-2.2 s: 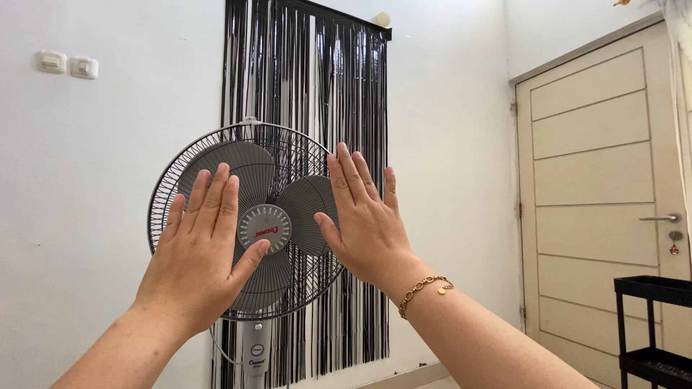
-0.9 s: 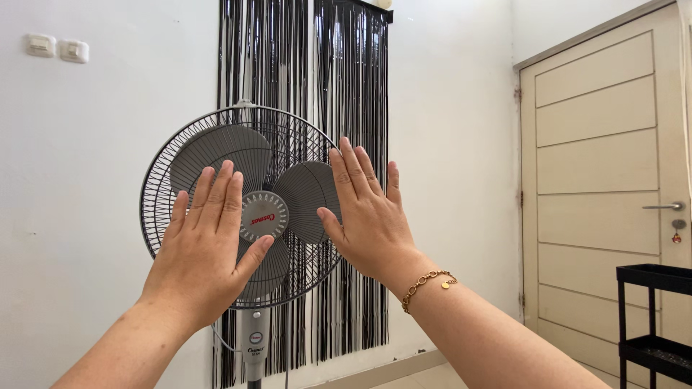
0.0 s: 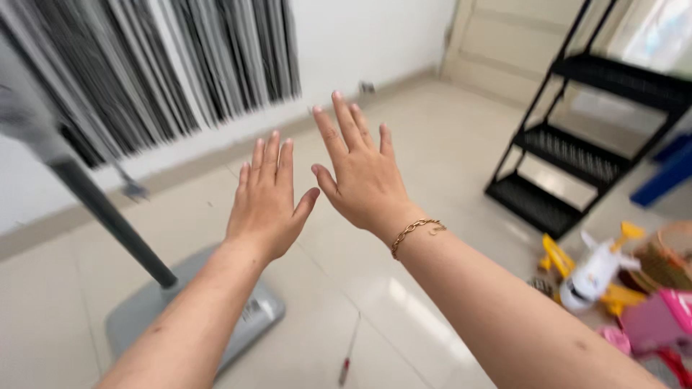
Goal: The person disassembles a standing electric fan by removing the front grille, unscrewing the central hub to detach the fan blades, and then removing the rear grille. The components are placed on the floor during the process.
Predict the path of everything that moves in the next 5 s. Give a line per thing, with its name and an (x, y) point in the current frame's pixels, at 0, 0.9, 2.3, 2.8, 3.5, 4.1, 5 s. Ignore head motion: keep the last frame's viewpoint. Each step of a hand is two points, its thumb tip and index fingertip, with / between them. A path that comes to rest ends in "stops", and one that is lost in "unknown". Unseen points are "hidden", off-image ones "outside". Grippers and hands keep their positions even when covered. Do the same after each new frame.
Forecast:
left hand: (315, 192)/(283, 142) (333, 379)/(344, 351) unknown
right hand: (317, 169)/(319, 111) (376, 352)/(352, 334) unknown

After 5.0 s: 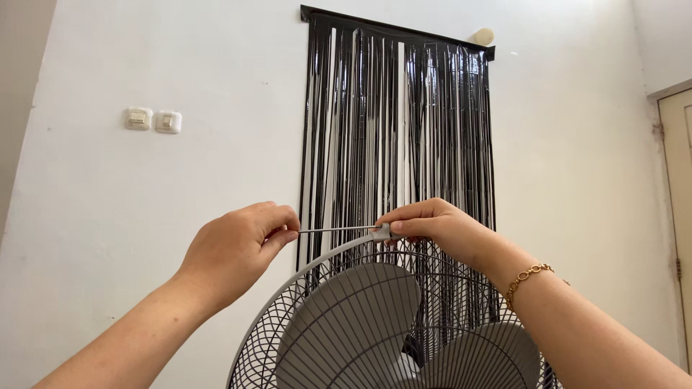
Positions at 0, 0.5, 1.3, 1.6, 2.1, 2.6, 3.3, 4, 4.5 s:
red-handled screwdriver: (311, 231) (325, 236) (339, 238) (340, 237) (320, 233) (309, 218) (309, 225) (294, 227) (301, 217)
front wire fan grille with logo cap: (411, 378) (388, 370) (372, 362) (374, 368) (380, 357) outside stops
left hand: (297, 233)/(290, 237) (307, 240)/(304, 244) (324, 239)/(321, 247) (323, 238)/(318, 253) (304, 240)/(303, 251) (281, 229)/(295, 220) (271, 234)/(292, 226) (276, 237)/(280, 246) (282, 219)/(278, 229)
right hand: (394, 226)/(379, 226) (412, 224)/(397, 227) (435, 222)/(414, 227) (436, 221)/(415, 225) (399, 221)/(388, 227) (381, 219)/(371, 221) (388, 219)/(372, 226) (406, 249)/(396, 222) (400, 257)/(392, 232)

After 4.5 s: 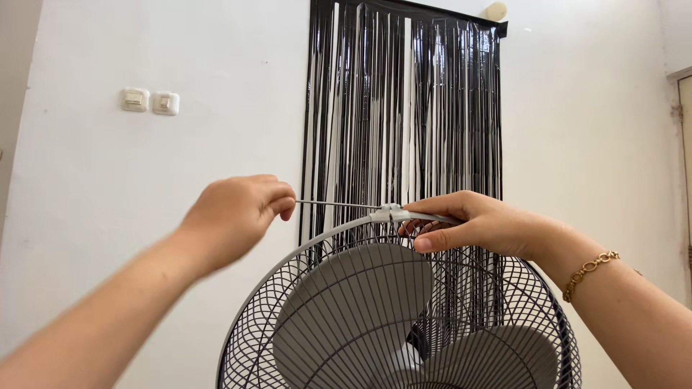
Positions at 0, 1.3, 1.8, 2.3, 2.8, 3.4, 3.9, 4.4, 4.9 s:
red-handled screwdriver: (309, 202) (307, 218) (303, 215) (305, 219) (301, 204) (306, 216) (297, 210) (313, 209) (295, 214)
left hand: (289, 203)/(285, 215) (281, 223)/(292, 225) (292, 225)/(295, 214) (287, 224)/(271, 247) (274, 211)/(275, 211) (297, 210)/(287, 241) (295, 220)/(278, 209) (294, 214)/(273, 217) (269, 223)/(270, 220)
right hand: (414, 243)/(403, 218) (399, 237)/(384, 207) (330, 219)/(320, 221) (393, 235)/(393, 233) (392, 241)/(384, 230) (388, 238)/(383, 229) (389, 237)/(388, 231) (390, 237)/(389, 230) (383, 238)/(385, 230)

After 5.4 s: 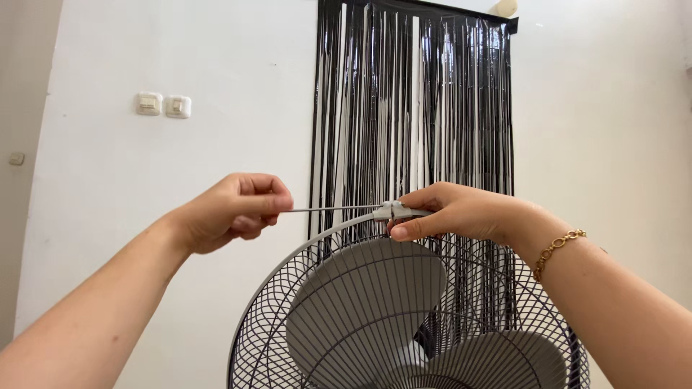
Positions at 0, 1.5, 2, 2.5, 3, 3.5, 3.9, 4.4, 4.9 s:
red-handled screwdriver: (306, 210) (307, 221) (308, 225) (309, 221) (309, 213) (308, 220) (311, 225) (309, 223) (309, 218)
left hand: (287, 206)/(281, 211) (297, 227)/(274, 225) (297, 226)/(284, 247) (294, 210)/(290, 234) (288, 202)/(288, 205) (282, 230)/(277, 229) (292, 215)/(290, 241) (284, 209)/(283, 241) (286, 210)/(277, 233)

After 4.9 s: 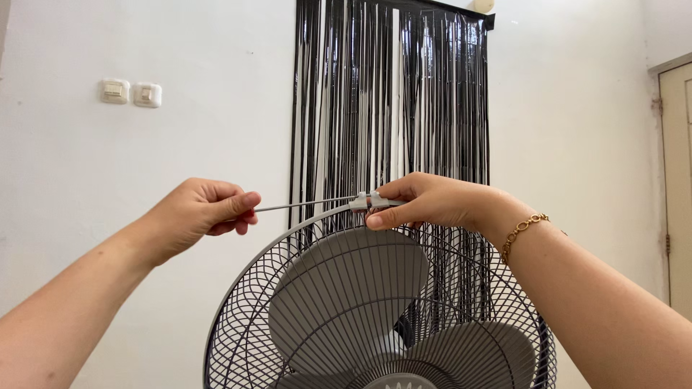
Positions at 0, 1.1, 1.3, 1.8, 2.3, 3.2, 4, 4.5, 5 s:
red-handled screwdriver: (281, 206) (284, 208) (281, 207) (283, 214) (261, 220) (273, 228) (182, 225) outside outside
left hand: (257, 199)/(248, 223) (262, 210)/(257, 222) (259, 191)/(258, 221) (271, 200)/(266, 233) (246, 217)/(233, 253) (277, 263)/(255, 272) (162, 268)/(178, 264) outside outside
right hand: (367, 224)/(377, 226) (367, 223)/(378, 228) (367, 224)/(377, 224) (364, 224)/(376, 223) (364, 228)/(376, 218) (362, 228)/(374, 196) (183, 223)/(187, 192) outside outside

